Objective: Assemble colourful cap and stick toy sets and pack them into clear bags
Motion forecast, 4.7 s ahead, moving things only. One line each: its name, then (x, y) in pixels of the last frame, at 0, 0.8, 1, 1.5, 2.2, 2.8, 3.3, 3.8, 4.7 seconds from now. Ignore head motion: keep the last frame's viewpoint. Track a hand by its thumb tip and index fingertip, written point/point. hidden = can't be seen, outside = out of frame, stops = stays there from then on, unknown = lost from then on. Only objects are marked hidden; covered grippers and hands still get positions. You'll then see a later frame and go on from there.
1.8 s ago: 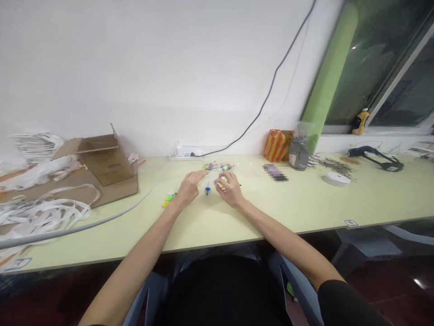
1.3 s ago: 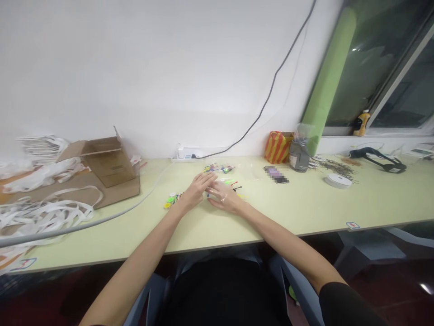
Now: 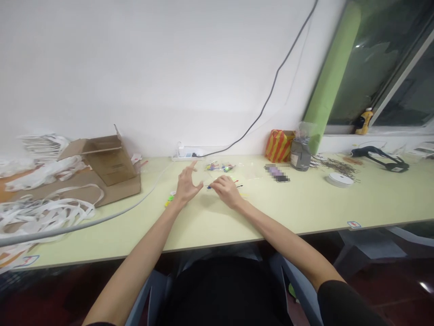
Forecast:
clear plastic bag: (196, 178) (206, 184) (203, 183) (205, 185) (208, 187) (207, 186) (207, 186) (206, 185) (204, 183)
black cap and stick toy: (239, 186) (239, 186) (239, 186) (229, 187) (216, 182) hidden hidden hidden hidden
yellow cap and stick toy: (243, 197) (243, 197) (243, 197) (243, 197) (243, 197) (243, 197) (229, 191) (218, 187) hidden
left hand: (202, 182)/(197, 161) (210, 190)/(212, 169) (208, 185)/(205, 166) (210, 190)/(211, 170) (212, 192)/(213, 173) (210, 191)/(213, 177) (210, 192)/(213, 176) (209, 189)/(210, 174) (207, 187)/(207, 173)
right hand: (214, 187)/(210, 189) (221, 178)/(221, 175) (232, 172)/(232, 174) (230, 187)/(230, 189) (219, 182)/(219, 181) (230, 190)/(230, 190) (234, 176)/(234, 178) (221, 189)/(220, 186) (230, 172)/(226, 173)

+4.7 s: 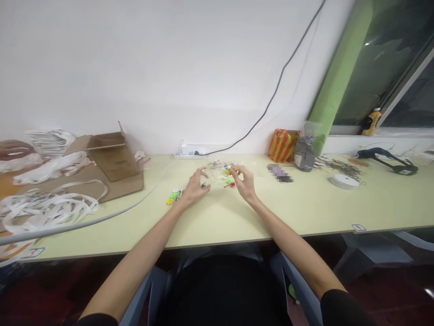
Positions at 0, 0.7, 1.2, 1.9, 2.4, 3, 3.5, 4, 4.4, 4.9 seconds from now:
clear plastic bag: (205, 181) (211, 180) (213, 184) (213, 191) (214, 196) (211, 181) (215, 186) (214, 184) (215, 189) (216, 193)
blue cap and stick toy: (203, 186) (206, 187) (211, 188) (210, 203) (210, 209) (214, 187) (213, 198) (211, 197) (213, 199) (212, 205)
yellow cap and stick toy: hidden (211, 184) (215, 185) (216, 196) (216, 203) (215, 182) (218, 194) (216, 192) (218, 194) (218, 200)
red cap and stick toy: (231, 185) (228, 183) (227, 182) (226, 173) (224, 181) (208, 180) (212, 185) (211, 184) (212, 187) (215, 191)
left hand: (209, 185)/(209, 171) (214, 189)/(214, 171) (215, 191)/(219, 179) (216, 193)/(218, 181) (216, 200)/(223, 186) (215, 189)/(213, 169) (217, 192)/(216, 176) (217, 191)/(214, 175) (217, 193)/(217, 177) (217, 198)/(221, 181)
right hand: (232, 171)/(228, 172) (226, 177)/(218, 169) (226, 179)/(221, 183) (235, 170)/(234, 172) (227, 175)/(226, 176) (237, 176)/(232, 169) (238, 176)/(233, 178) (234, 183)/(235, 185) (239, 173)/(237, 175) (236, 171)/(232, 173)

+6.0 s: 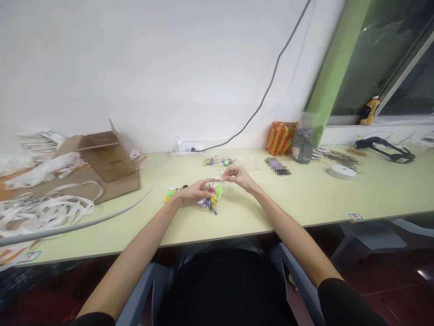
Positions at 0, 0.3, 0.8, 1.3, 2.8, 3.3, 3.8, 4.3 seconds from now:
clear plastic bag: (212, 195) (213, 188) (209, 180) (212, 187) (215, 186) (218, 185) (212, 183) (219, 191)
blue cap and stick toy: (208, 204) (209, 201) (211, 190) (209, 198) (216, 194) (221, 195) (215, 191) (221, 202)
yellow cap and stick toy: (214, 199) (215, 195) (214, 183) (215, 192) (219, 190) (222, 188) (223, 192) (224, 196)
red cap and stick toy: (210, 190) (210, 187) (207, 181) (208, 185) (212, 188) (215, 190) (208, 185) (215, 194)
green cap and stick toy: (219, 190) (217, 190) (213, 178) (217, 184) (217, 180) (221, 182) (213, 179) (221, 188)
white cap and stick toy: hidden hidden (226, 173) (233, 162) (214, 175) (217, 181) (217, 184) (217, 188)
left hand: (213, 196)/(220, 181) (213, 194)/(217, 178) (211, 188)/(210, 172) (213, 190)/(215, 177) (211, 175)/(213, 169) (218, 185)/(215, 173) (204, 173)/(204, 171) (209, 173)/(211, 174)
right hand: (222, 178)/(223, 179) (234, 162)/(227, 167) (236, 180)/(228, 177) (238, 163)/(235, 163) (221, 172)/(221, 173) (223, 168)/(225, 172) (221, 190)/(222, 184) (222, 174)/(220, 172)

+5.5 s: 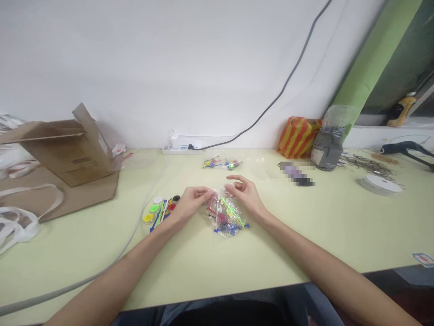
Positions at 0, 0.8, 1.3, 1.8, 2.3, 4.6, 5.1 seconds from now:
clear plastic bag: (224, 214) (227, 217) (225, 219) (221, 214) (227, 208) hidden (190, 171)
blue cap and stick toy: (231, 229) (232, 233) (230, 232) (225, 227) (233, 220) hidden hidden
red cap and stick toy: (222, 218) (223, 222) (222, 221) (218, 215) (227, 210) hidden hidden
green cap and stick toy: (230, 209) (229, 212) (231, 214) (227, 209) (235, 205) hidden (195, 170)
right hand: (225, 186)/(226, 181) (218, 195)/(220, 197) (219, 194)/(225, 199) (220, 189)/(223, 194) (226, 183)/(229, 190) (256, 168)/(251, 161) (229, 189)/(223, 186)

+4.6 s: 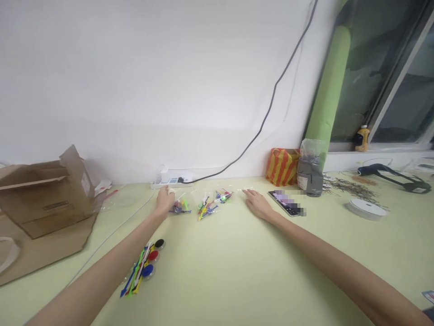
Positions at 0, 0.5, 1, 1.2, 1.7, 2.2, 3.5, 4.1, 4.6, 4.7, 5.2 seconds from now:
black round cap: (159, 244) (159, 244) (175, 251) (197, 249) hidden hidden (198, 247) stops
black plastic stick: (138, 270) (138, 270) (138, 270) (138, 270) (138, 270) (138, 270) (138, 270) (134, 278) (132, 279) (129, 281) (182, 244)
right hand: (249, 199)/(243, 192) (220, 227)/(214, 223) (181, 254)/(172, 253) (204, 251)/(193, 251) (160, 245)/(152, 250) (158, 249)/(152, 255) (149, 263)/(151, 261) (150, 255)/(149, 258) (145, 257)/(146, 260) (148, 255)/(149, 257) (198, 236)/(198, 237)

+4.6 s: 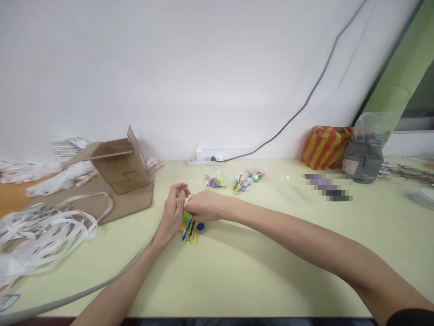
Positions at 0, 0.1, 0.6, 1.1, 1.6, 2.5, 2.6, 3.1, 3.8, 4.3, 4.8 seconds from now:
black round cap: (237, 213) (237, 213) (237, 213) (237, 213) (237, 213) (237, 213) (237, 213) (237, 213) (238, 213) (238, 213) (240, 200)
black plastic stick: (192, 227) (190, 227) (230, 207) (243, 197) (241, 206) (239, 208) (239, 209) (239, 210) (239, 211) (240, 211) (241, 199)
left hand: (184, 192)/(187, 188) (184, 192)/(187, 188) (233, 213)/(227, 211) (233, 193)/(226, 203) (231, 203)/(226, 210) (228, 205)/(222, 212) (228, 205)/(222, 212) (229, 206)/(222, 213) (230, 208)/(224, 217) (230, 204)/(223, 213) (228, 195)/(228, 201)
right hand: (195, 215)/(196, 217) (197, 213)/(198, 215) (238, 203)/(238, 204) (245, 194)/(247, 205) (248, 206)/(255, 214) (244, 208)/(253, 216) (244, 208)/(253, 216) (245, 210)/(255, 218) (248, 212)/(254, 219) (246, 210)/(255, 217) (250, 197)/(258, 206)

